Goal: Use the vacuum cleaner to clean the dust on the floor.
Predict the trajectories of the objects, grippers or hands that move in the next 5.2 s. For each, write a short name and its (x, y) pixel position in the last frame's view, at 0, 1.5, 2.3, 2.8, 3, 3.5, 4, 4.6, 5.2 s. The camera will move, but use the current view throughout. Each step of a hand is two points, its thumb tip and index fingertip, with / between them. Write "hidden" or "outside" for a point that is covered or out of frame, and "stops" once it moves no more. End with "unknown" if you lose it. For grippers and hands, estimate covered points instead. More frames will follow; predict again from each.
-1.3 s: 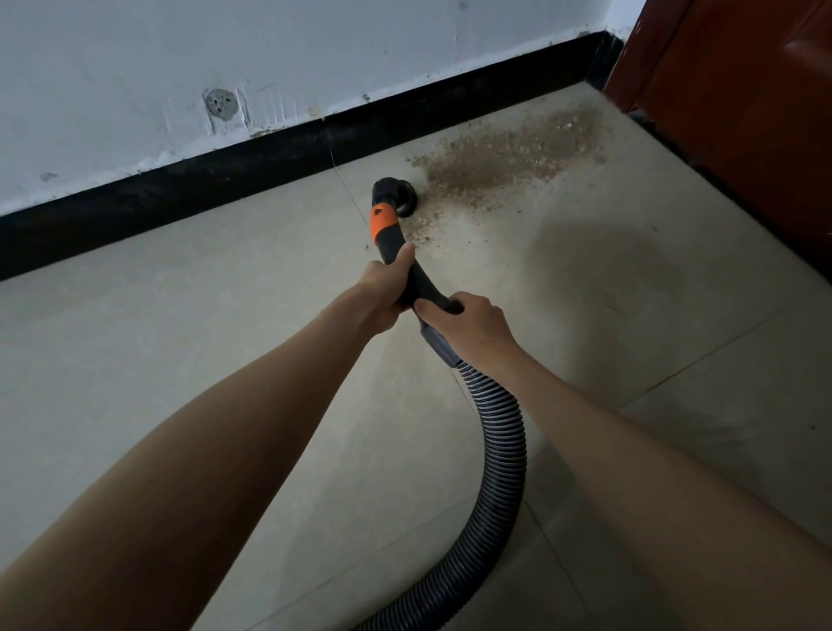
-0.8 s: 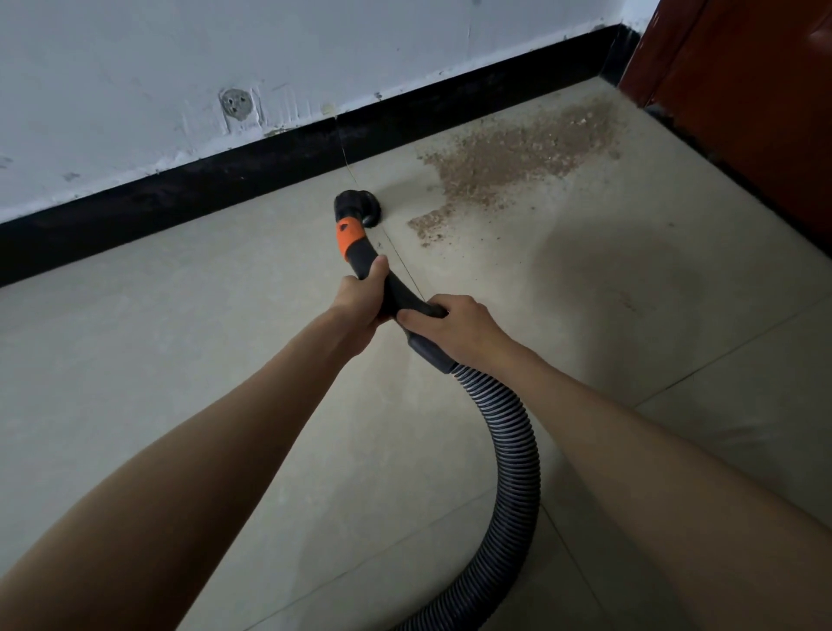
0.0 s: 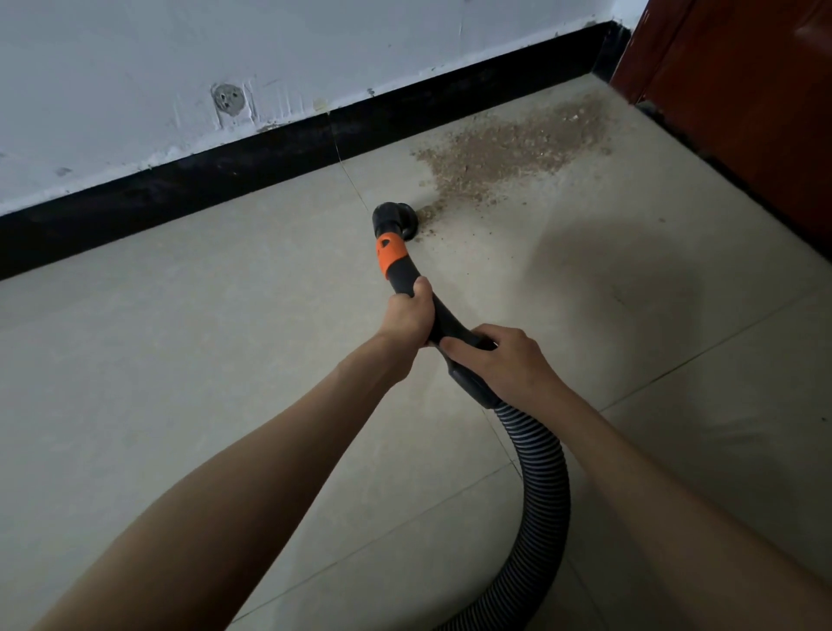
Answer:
black vacuum hose with orange-collared handle and brush nozzle: (473, 386) (501, 418) (513, 375) (470, 372) (468, 420) (501, 437) (549, 500) (578, 494) (543, 518)
left hand: (421, 280)/(427, 299) (447, 297)/(452, 320) (494, 260)/(489, 279) (466, 254)/(453, 275) (458, 291)/(450, 310) (490, 300)/(485, 323) (544, 347)/(528, 365) (630, 358)/(591, 363) (572, 361)/(543, 372)
right hand: (440, 337)/(460, 358) (467, 365)/(481, 386) (499, 315)/(513, 342) (456, 312)/(468, 338) (451, 358)/(465, 381) (483, 370)/(497, 401) (532, 423)/(544, 456) (594, 423)/(591, 458) (541, 438)/(534, 471)

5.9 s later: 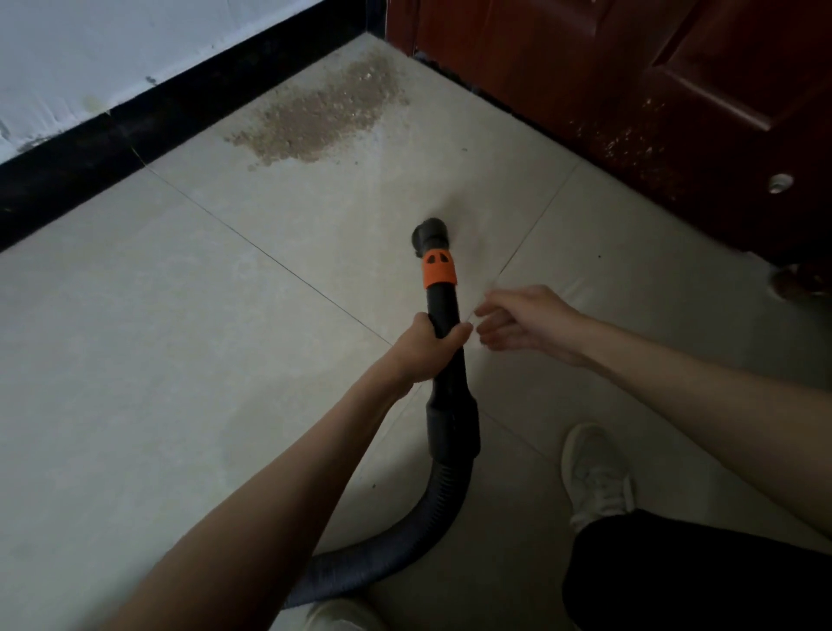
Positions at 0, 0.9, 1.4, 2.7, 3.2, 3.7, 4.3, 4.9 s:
black vacuum hose with orange-collared handle and brush nozzle: (452, 424) (347, 443) (361, 349) (342, 189) (334, 210) (355, 187) (341, 205) (352, 222)
left hand: (468, 320)/(443, 324) (380, 331)/(363, 350) (381, 258)/(364, 271) (268, 157)/(296, 173) (256, 188)/(288, 202) (297, 141)/(309, 165) (278, 163)/(290, 189) (278, 191)/(292, 215)
right hand: (482, 296)/(475, 320) (368, 284)/(379, 288) (373, 209)/(376, 222) (331, 192)/(344, 196) (329, 217)/(334, 214) (345, 188)/(350, 189) (333, 205)/(338, 205) (344, 221)/(352, 225)

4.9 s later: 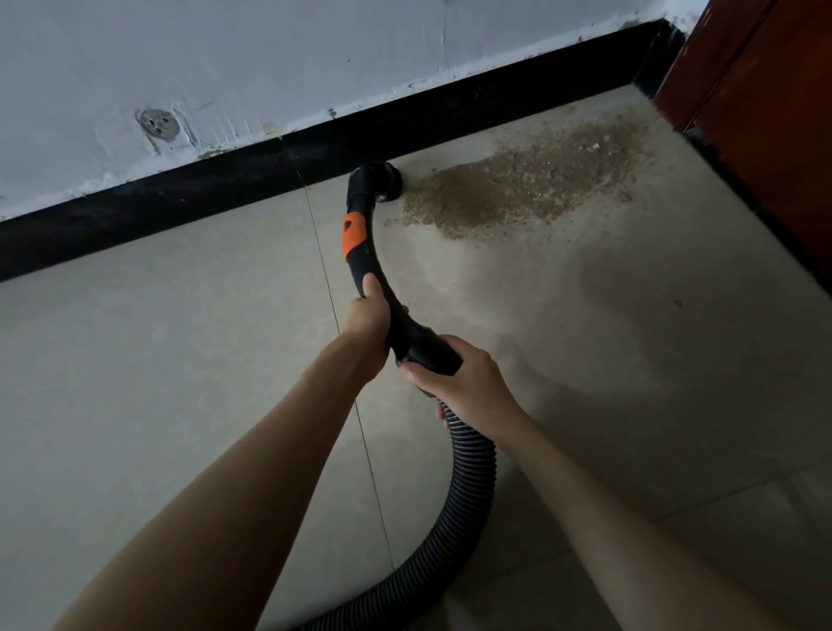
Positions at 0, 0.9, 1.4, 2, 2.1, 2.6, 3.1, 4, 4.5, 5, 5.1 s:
black vacuum hose with orange-collared handle and brush nozzle: (430, 351) (472, 335) (467, 318) (406, 360) (415, 366) (443, 367) (476, 366) (454, 342) (411, 401) (429, 408) (436, 411)
left hand: (369, 278)/(383, 301) (430, 250)/(437, 276) (432, 234)/(442, 260) (350, 282)/(363, 303) (358, 287)/(371, 305) (389, 284)/(399, 306) (434, 278)/(442, 305) (414, 259)/(425, 285) (347, 323)/(369, 354) (369, 327)/(384, 351) (378, 327)/(391, 349)
right hand: (399, 363)/(418, 363) (445, 340)/(458, 344) (441, 325)/(455, 338) (376, 374)/(394, 379) (382, 379)/(402, 385) (412, 373)/(437, 386) (452, 364)/(469, 386) (431, 340)/(447, 373) (381, 409)/(411, 430) (402, 414)/(428, 438) (410, 420)/(433, 442)

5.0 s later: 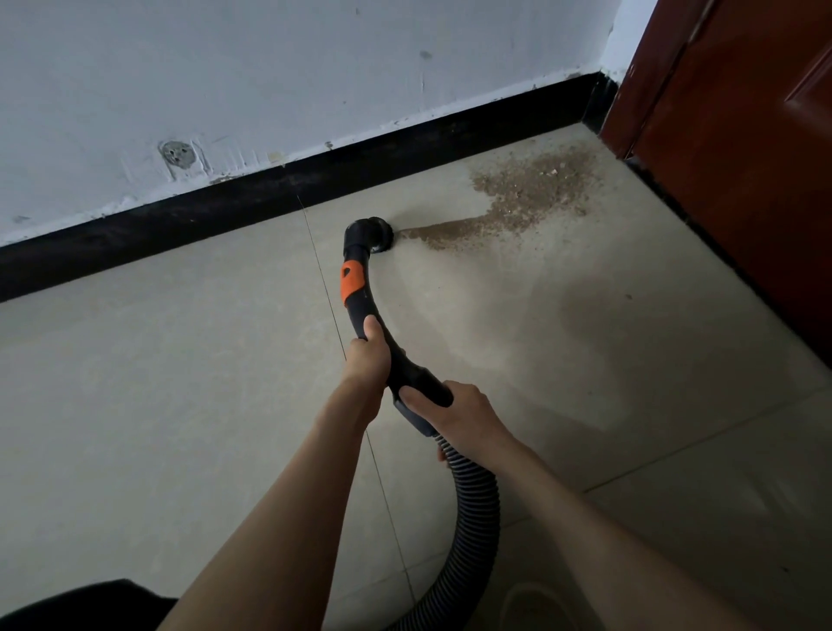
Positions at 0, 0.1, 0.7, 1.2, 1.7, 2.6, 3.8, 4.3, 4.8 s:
black vacuum hose with orange-collared handle and brush nozzle: (422, 385) (428, 387) (448, 384) (475, 370) (444, 340) (404, 312) (500, 389) (440, 411) (446, 478)
left hand: (368, 319)/(381, 340) (376, 318)/(387, 338) (403, 308)/(419, 332) (441, 288)/(449, 312) (416, 264)/(425, 289) (367, 250)/(374, 275) (471, 303)/(475, 331) (404, 321)/(413, 347) (411, 366)/(433, 402)
right hand: (401, 386)/(423, 411) (408, 389)/(427, 415) (426, 382)/(446, 411) (454, 366)/(468, 398) (423, 338)/(440, 368) (386, 312)/(406, 342) (484, 389)/(498, 425) (417, 413)/(437, 444) (430, 499)/(435, 519)

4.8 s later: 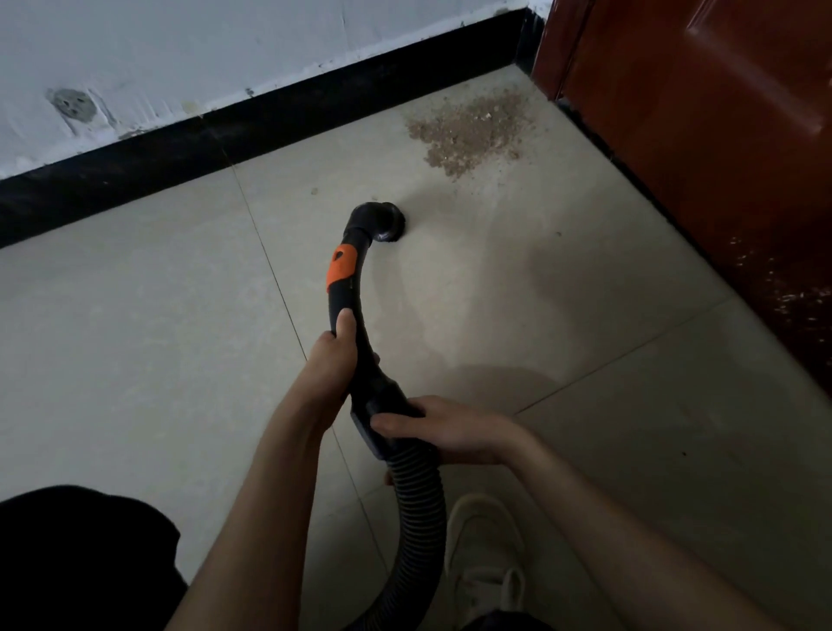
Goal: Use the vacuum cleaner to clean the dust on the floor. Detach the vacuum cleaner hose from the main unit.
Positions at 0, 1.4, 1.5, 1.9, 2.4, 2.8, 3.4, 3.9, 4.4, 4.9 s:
black vacuum hose with orange-collared handle and brush nozzle: (383, 406) (427, 447) (438, 448) (475, 397) (420, 423) (384, 398) (29, 228) hidden hidden hidden
left hand: (345, 308)/(370, 340) (433, 324)/(433, 356) (453, 325)/(446, 357) (521, 294)/(497, 314) (447, 314)/(432, 337) (393, 300)/(401, 313) outside unknown
right hand: (367, 424)/(375, 443) (425, 276)/(425, 295) (445, 276)/(445, 295) (528, 243)/(512, 260) (446, 259)/(436, 275) (410, 257)/(401, 283) (2, 164)/outside unknown

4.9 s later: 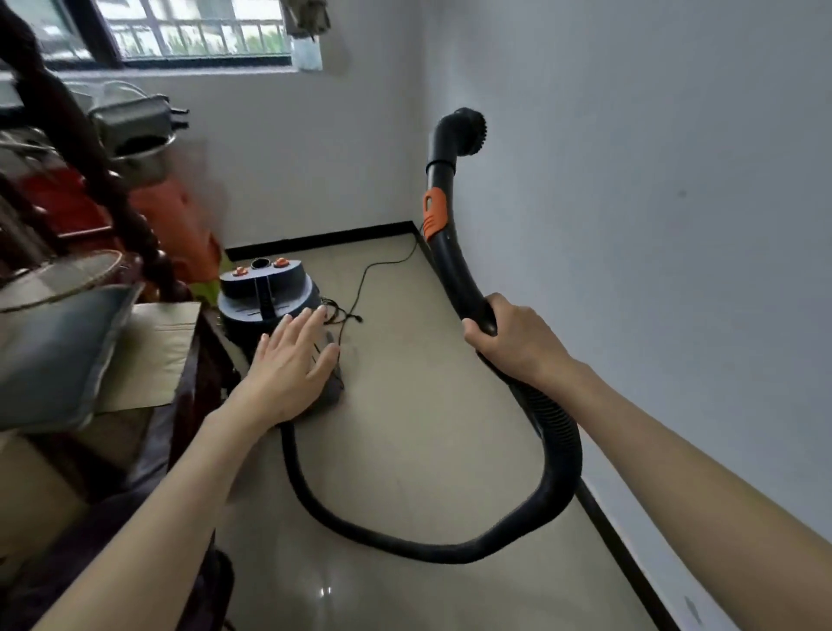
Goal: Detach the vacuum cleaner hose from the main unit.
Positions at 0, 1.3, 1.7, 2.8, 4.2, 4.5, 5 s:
black vacuum hose with orange-collared handle and brush nozzle: (484, 323) (318, 221) (323, 253) (346, 267) (401, 351) (409, 375) (419, 411)
gray canister vacuum main unit with orange knobs: (270, 319) (270, 319) (271, 324) (272, 347) (308, 406) (315, 424) (317, 439)
left hand: (333, 342)/(320, 302) (265, 270)/(254, 264) (269, 285)/(258, 292) (257, 306)/(257, 325) (303, 376)/(315, 385) (309, 396)/(322, 404) (315, 420)/(321, 432)
right hand: (462, 319)/(479, 318) (308, 224)/(319, 225) (313, 256)/(323, 256) (335, 269)/(346, 271) (387, 352)/(398, 355) (394, 375)/(404, 380) (403, 410)/(414, 415)

